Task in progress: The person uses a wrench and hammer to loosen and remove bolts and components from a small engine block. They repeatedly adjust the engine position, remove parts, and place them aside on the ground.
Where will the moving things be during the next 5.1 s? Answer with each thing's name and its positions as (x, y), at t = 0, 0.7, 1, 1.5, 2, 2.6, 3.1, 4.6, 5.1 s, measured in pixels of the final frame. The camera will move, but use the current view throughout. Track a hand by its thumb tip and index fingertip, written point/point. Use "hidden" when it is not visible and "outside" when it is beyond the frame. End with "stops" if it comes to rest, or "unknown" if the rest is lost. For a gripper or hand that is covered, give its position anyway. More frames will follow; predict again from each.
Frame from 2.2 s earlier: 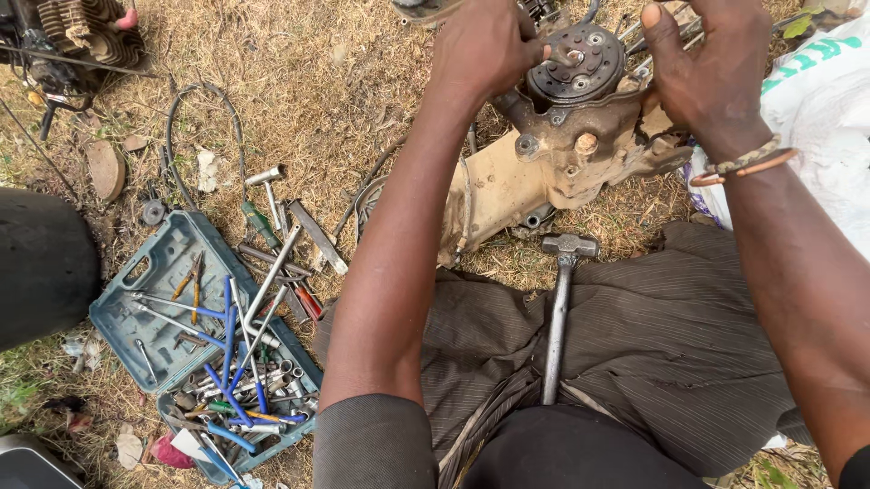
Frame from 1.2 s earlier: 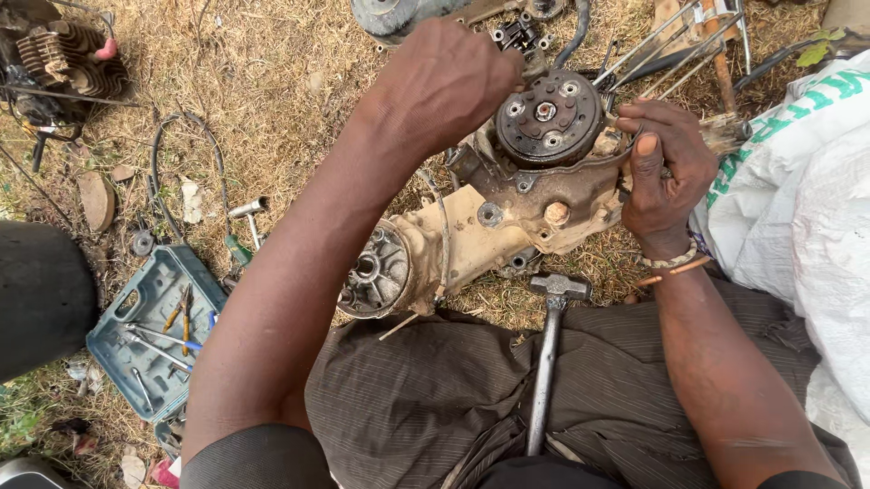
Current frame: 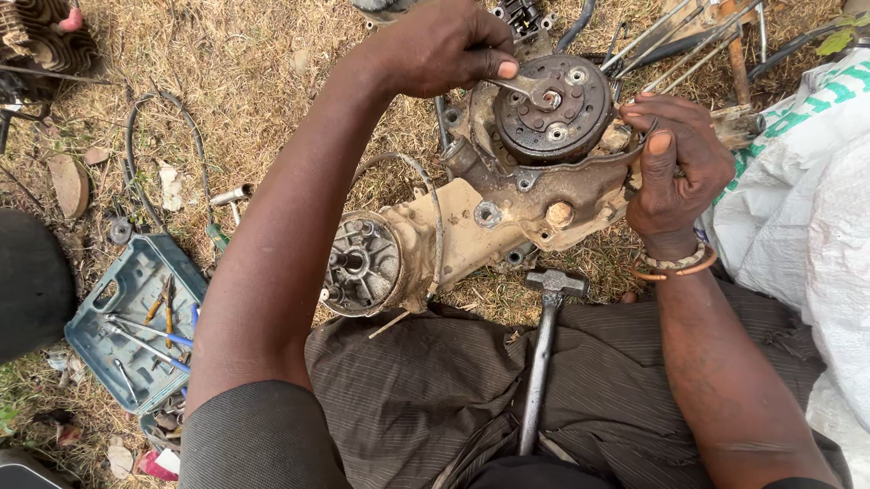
steel open-ended wrench: (514, 84) (529, 114) (526, 108) (531, 92) (525, 93) (522, 100) (513, 103) (522, 127) (525, 126)
small engine block with flywheel: (503, 217) (488, 231) (488, 229) (505, 218) (505, 218) (502, 220) (503, 221) (504, 229) (511, 224)
left hand: (519, 72)/(493, 80) (527, 109)/(483, 125) (529, 105)/(501, 106) (524, 86)/(498, 88) (524, 88)/(508, 73) (515, 86)/(479, 105) (522, 162)/(469, 121) (507, 206)/(471, 154) (502, 220)/(444, 163)
right hand: (656, 135)/(634, 121) (660, 154)/(637, 134) (658, 152)/(638, 133) (659, 138)/(635, 119) (658, 132)/(632, 118) (662, 140)/(632, 124) (667, 147)/(640, 127) (676, 154)/(649, 130) (675, 152)/(648, 134)

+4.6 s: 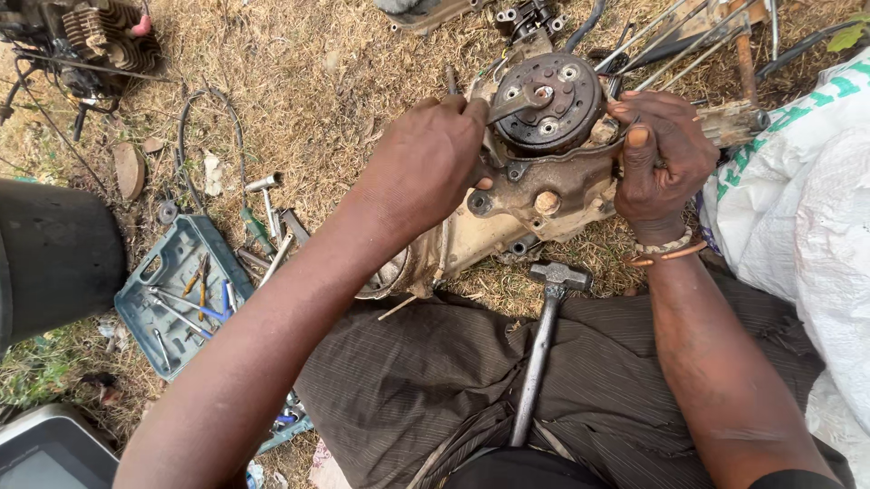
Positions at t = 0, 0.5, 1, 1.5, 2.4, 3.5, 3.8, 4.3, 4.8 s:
steel open-ended wrench: (506, 106) (506, 104) (515, 110) (509, 111) hidden hidden hidden hidden (801, 301)
left hand: (493, 178)/(461, 131) (486, 188)/(436, 138) (498, 211)/(449, 137) (496, 205)/(453, 131) (677, 251)/(708, 218) (507, 376)/(497, 364) (507, 375)/(497, 364) (568, 470)/(564, 455) (531, 487)/(528, 469)
right hand: (634, 124)/(619, 108) (633, 122)/(618, 111) (635, 130)/(621, 113) (637, 125)/(622, 109) (636, 144)/(642, 109) (795, 413)/(826, 377) (784, 428)/(797, 388) outside (817, 349)/(806, 321)

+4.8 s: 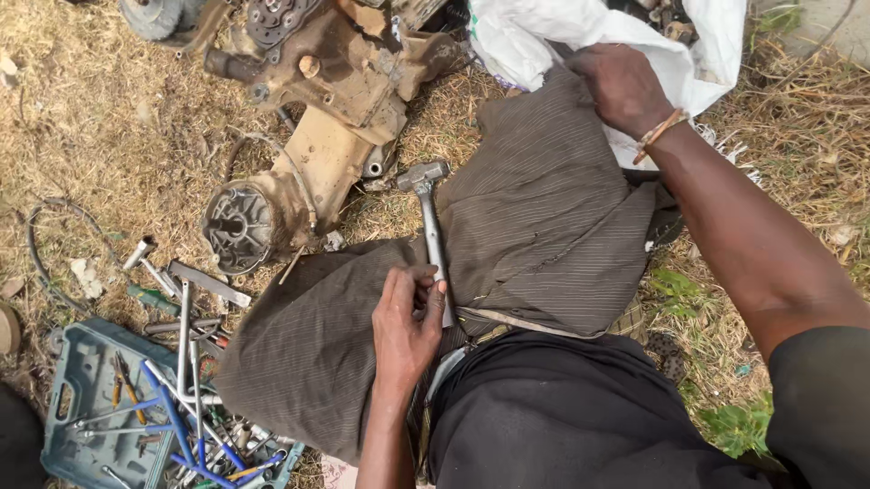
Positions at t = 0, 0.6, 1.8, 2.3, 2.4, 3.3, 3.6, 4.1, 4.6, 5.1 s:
steel open-ended wrench: (561, 53) (579, 2) (195, 21) (199, 11) (200, 21) outside outside outside hidden hidden
small engine block with flywheel: (326, 111) (326, 111) (291, 104) (301, 100) (303, 98) (275, 98) (275, 99) (311, 89) (296, 85) (306, 93)
left hand: (442, 283)/(432, 271) (264, 133)/(253, 128) (189, 99)/(185, 90) (225, 93)/(221, 81) (226, 93)/(222, 82) (233, 97)/(212, 81) (239, 89)/(224, 76) outside outside (182, 8)/(174, 6)
right hand: (593, 81)/(574, 66) (587, 22)/(603, 17) (212, 27)/(199, 13) (233, 26)/(209, 19) (237, 39)/(209, 33) (313, 26)/(276, 6) outside outside unknown

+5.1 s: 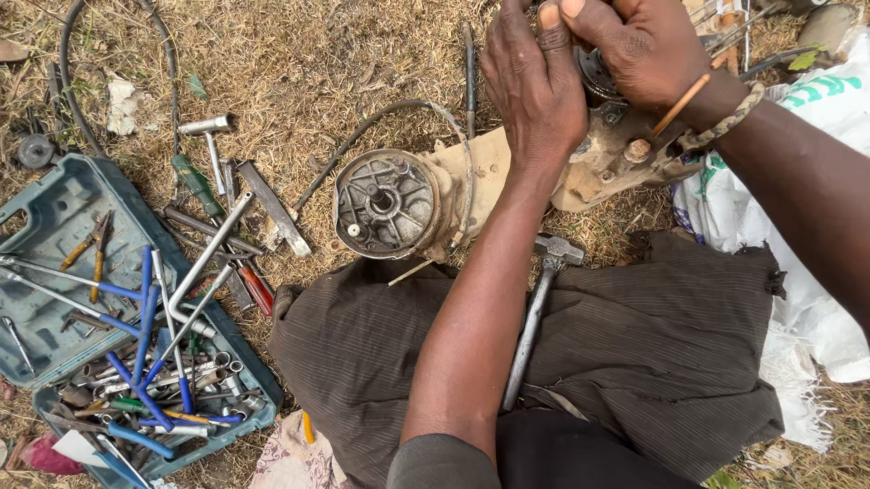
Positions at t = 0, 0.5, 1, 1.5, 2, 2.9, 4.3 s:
steel open-ended wrench: hidden hidden hidden (743, 49) (672, 66) (649, 76) (662, 29)
small engine block with flywheel: (571, 166) (558, 169) (565, 143) (577, 162) (565, 153) stops
left hand: (552, 26)/outside (522, 28)/(547, 44) (518, 15)/(554, 39) (681, 60)/(702, 9) (610, 28)/(639, 14) (605, 35)/(624, 40) (594, 25)/outside
right hand: (574, 11)/(553, 26) (549, 35)/(555, 30) (696, 85)/(688, 115) outside/(822, 57) (709, 102)/(691, 73) (640, 132)/(648, 112) (667, 41)/(695, 31)

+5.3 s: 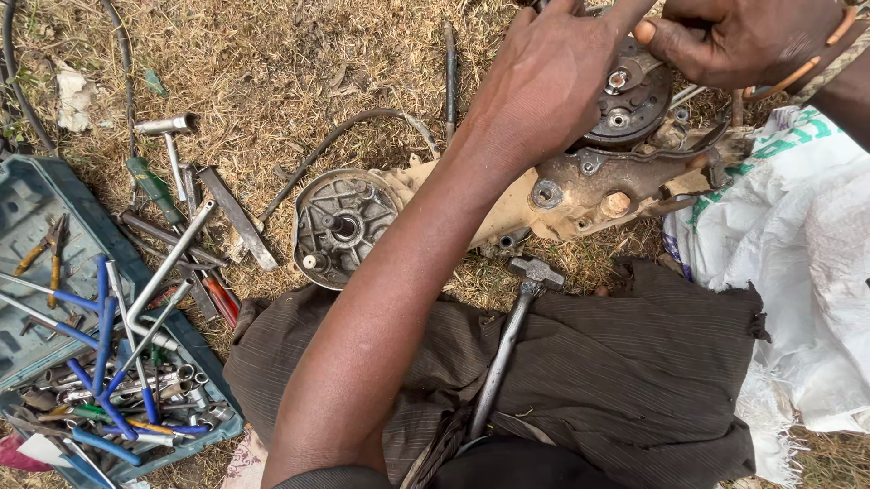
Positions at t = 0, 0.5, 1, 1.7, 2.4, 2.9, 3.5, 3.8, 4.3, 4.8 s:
steel open-ended wrench: (664, 48) (671, 42) (671, 28) outside hidden hidden hidden hidden (717, 98) (665, 79)
small engine block with flywheel: (544, 197) (543, 204) (545, 200) (551, 196) (551, 196) (551, 196) (540, 211) (549, 183) (561, 187) (561, 189)
left hand: (568, 58)/outside (569, 86)/outside (574, 4)/outside outside outside outside (455, 82)/(490, 50) (475, 89)/(514, 54) (577, 28)/(567, 33) (571, 31)/(563, 34)
right hand: (649, 34)/(664, 31) (679, 26)/(688, 28) (668, 11)/(675, 7) (585, 9)/outside (488, 49)/(488, 31) (507, 55)/(493, 62) (486, 84)/(512, 73) (531, 174)/(569, 202) (785, 24)/(781, 49) (679, 76)/(685, 63)

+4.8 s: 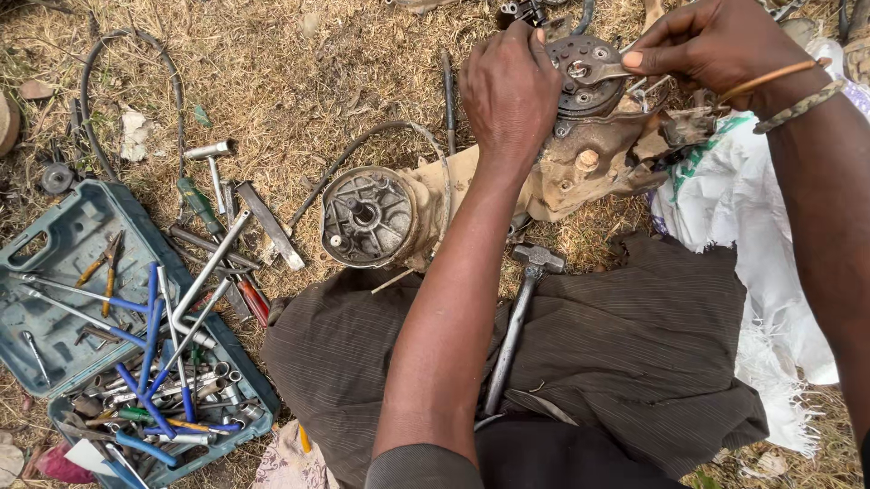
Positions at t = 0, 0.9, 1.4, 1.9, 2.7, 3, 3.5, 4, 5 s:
steel open-ended wrench: (618, 68) (612, 48) (617, 27) (553, 27) hidden hidden hidden hidden hidden
small engine block with flywheel: (544, 168) (548, 175) (549, 173) (551, 167) (537, 171) (537, 171) (537, 171) (515, 171) (500, 176)
left hand: (535, 35)/(531, 41) (538, 37)/(534, 32) (525, 59)/outside (531, 39)/outside (526, 28)/outside (530, 32)/outside (509, 27)/outside (394, 197)/(390, 158) (434, 200)/(410, 174)
right hand: (628, 64)/(633, 55) (623, 48)/(631, 33) (605, 38)/(606, 10) (495, 32)/outside (487, 64)/(461, 33) (504, 87)/(473, 54) (483, 47)/(480, 46) (480, 105)/(499, 41) (500, 140)/(515, 58)

